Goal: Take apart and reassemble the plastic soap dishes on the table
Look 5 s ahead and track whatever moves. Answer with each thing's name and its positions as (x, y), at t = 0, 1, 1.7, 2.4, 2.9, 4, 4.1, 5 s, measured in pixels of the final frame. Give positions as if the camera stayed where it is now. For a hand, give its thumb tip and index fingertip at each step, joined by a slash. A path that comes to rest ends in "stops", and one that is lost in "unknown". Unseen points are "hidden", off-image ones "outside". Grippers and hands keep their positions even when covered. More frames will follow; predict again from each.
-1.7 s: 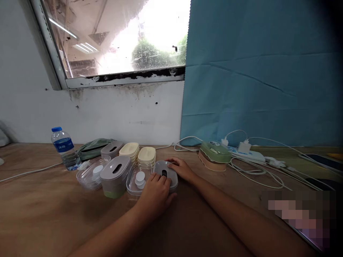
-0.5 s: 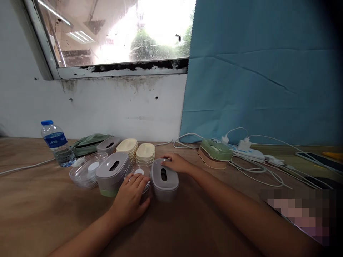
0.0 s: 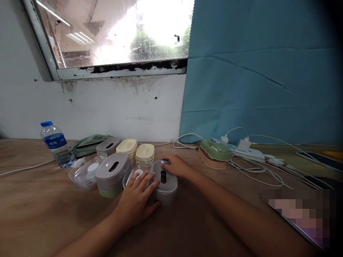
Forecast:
green slotted soap dish cover: (216, 151) (215, 147) (206, 182) (206, 185) (241, 242) (225, 220) (223, 218) outside
cream soap dish tray: hidden hidden hidden hidden (237, 231) (225, 216) (225, 215) outside
clear soap dish lid with round sticker: (216, 147) (217, 144) (206, 167) (206, 170) (239, 192) (137, 176) stops
left hand: (157, 201)/(159, 180) (158, 201)/(161, 178) (178, 238)/(185, 215) (155, 223)/(161, 214) (185, 249)/(194, 232) (137, 192)/(147, 180) (137, 192)/(147, 181) outside/(183, 217)
right hand: (162, 165)/(158, 162) (211, 146)/(231, 137) (206, 173)/(214, 158) (195, 182)/(206, 165) (240, 220)/(232, 190) (224, 233)/(214, 195) (228, 238)/(215, 193) outside/(202, 223)

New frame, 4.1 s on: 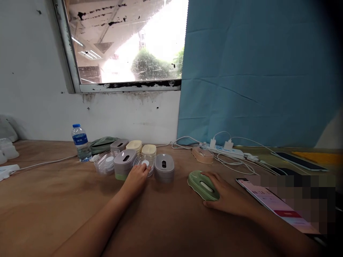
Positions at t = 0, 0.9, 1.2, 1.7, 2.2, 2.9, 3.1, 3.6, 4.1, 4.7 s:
green slotted soap dish cover: (204, 187) (193, 205) (191, 206) (189, 205) (189, 201) (202, 174) (203, 173) (207, 168) (166, 156) (163, 160)
cream soap dish tray: (206, 187) (191, 204) (191, 205) (189, 205) (185, 215) (189, 207) (191, 208) (190, 205) (186, 206) (183, 206)
left hand: (145, 174)/(152, 168) (181, 222)/(177, 182) (178, 226)/(175, 180) (171, 225)/(171, 179) (171, 225)/(173, 181) (166, 214)/(176, 211) (169, 216)/(176, 213) (181, 228)/(185, 214) (173, 225)/(178, 218) (174, 225)/(179, 218)
right hand: (207, 200)/(201, 175) (209, 231)/(189, 186) (207, 235)/(186, 187) (204, 233)/(186, 187) (202, 227)/(190, 182) (204, 181)/(204, 175) (206, 178)/(203, 176) (208, 175)/(204, 169) (168, 170)/(167, 161) (165, 174)/(165, 164)

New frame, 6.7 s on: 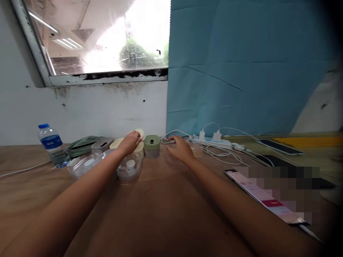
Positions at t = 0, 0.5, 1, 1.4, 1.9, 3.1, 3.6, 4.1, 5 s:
pink slotted soap dish cover: (196, 150) (193, 148) (190, 149) (188, 149) (188, 148) (171, 199) (171, 206) (169, 200) (170, 201)
cream soap dish tray: (138, 136) (139, 142) (138, 144) (139, 145) (132, 146) stops
clear soap dish lid with round sticker: (196, 146) (191, 145) (190, 146) (189, 146) (193, 146) (196, 164) (182, 178) (131, 160) (131, 161)
left hand: (141, 138)/(140, 139) (138, 144)/(137, 145) (139, 147)/(137, 151) (145, 145)/(145, 144) (164, 210)/(169, 190) (168, 226)/(158, 184) (163, 214)/(171, 208) (126, 171)/(134, 165) (135, 177)/(138, 167)
right hand: (168, 146)/(169, 140) (193, 143)/(192, 140) (190, 155)/(193, 145) (187, 154)/(192, 147) (190, 153)/(199, 148) (202, 180)/(196, 155) (187, 208)/(188, 160) (177, 203)/(171, 181) (185, 221)/(170, 183)

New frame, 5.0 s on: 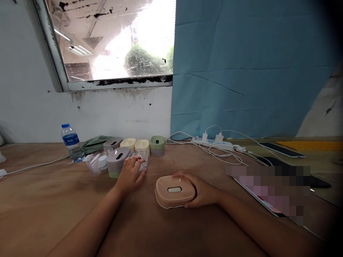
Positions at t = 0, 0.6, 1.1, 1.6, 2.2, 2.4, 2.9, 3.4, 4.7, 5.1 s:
pink slotted soap dish cover: (175, 191) (176, 179) (191, 158) (187, 146) (175, 136) (165, 132) (157, 139) stops
cream soap dish tray: (174, 191) (166, 191) (174, 193) (156, 139) (144, 140) (145, 141) (146, 141) (142, 142) stops
left hand: (145, 170)/(147, 162) (169, 198)/(158, 164) (163, 213)/(168, 194) (154, 150)/(153, 149) (146, 142)/(145, 142) (147, 145)/(146, 146) (148, 146)/(148, 145) (167, 187)/(166, 177) (158, 181)/(159, 180) (158, 186)/(156, 187)
right hand: (188, 208)/(175, 177) (182, 197)/(182, 172) (198, 161)/(184, 161) (183, 158)/(184, 151) (174, 146)/(173, 139) (166, 141)/(163, 135) (159, 146)/(157, 141) (175, 155)/(178, 154) (188, 171)/(190, 174) (180, 179)/(185, 182)

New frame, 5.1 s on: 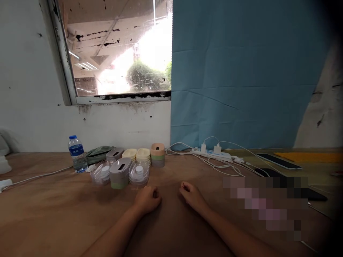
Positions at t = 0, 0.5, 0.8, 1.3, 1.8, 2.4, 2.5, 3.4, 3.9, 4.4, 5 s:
pink slotted soap dish cover: (158, 149) (158, 149) (158, 149) (158, 149) (156, 149) (167, 144) (175, 152) (190, 176) (189, 173) (190, 176) (181, 190)
cream soap dish tray: (143, 153) (143, 153) (143, 153) (143, 153) (143, 153) (143, 153) (143, 153) (145, 152) (181, 196) (173, 204) (175, 209)
left hand: (158, 198)/(157, 199) (158, 198)/(157, 200) (158, 193)/(156, 196) (154, 185)/(151, 188) (155, 191)/(153, 194) (157, 195)/(156, 198) (158, 192)/(157, 194) (141, 157)/(143, 157) (165, 206)/(174, 208) (168, 210)/(167, 192) (167, 227)/(164, 188)
right hand: (180, 190)/(184, 194) (181, 199)/(183, 201) (181, 200)/(183, 202) (173, 196)/(175, 198) (154, 155)/(157, 148) (166, 152)/(169, 148) (176, 161)/(179, 157) (191, 188)/(190, 175) (190, 186)/(191, 177) (191, 186)/(193, 181) (190, 205)/(186, 190)

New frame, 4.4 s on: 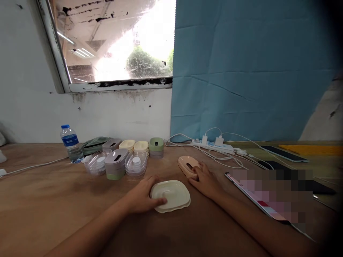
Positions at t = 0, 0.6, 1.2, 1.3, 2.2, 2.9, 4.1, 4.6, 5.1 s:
pink slotted soap dish cover: (189, 167) (179, 182) (172, 195) (172, 195) (172, 198) stops
clear soap dish lid with round sticker: (136, 161) (136, 161) (136, 161) (136, 161) (136, 161) (136, 161) (168, 183) (179, 187) (173, 188)
left hand: (165, 203)/(164, 183) (163, 219)/(162, 179) (158, 219)/(160, 178) (159, 221)/(164, 188) (164, 222)/(167, 204) (138, 171)/(141, 161) (145, 172)/(147, 164) (172, 222)/(169, 191) (147, 173)/(148, 165)
right hand: (190, 178)/(193, 172) (188, 197)/(185, 182) (186, 215)/(175, 181) (186, 216)/(175, 182) (186, 221)/(174, 180) (191, 188)/(178, 176) (182, 201)/(186, 169) (188, 214)/(185, 162) (184, 210)/(174, 180)

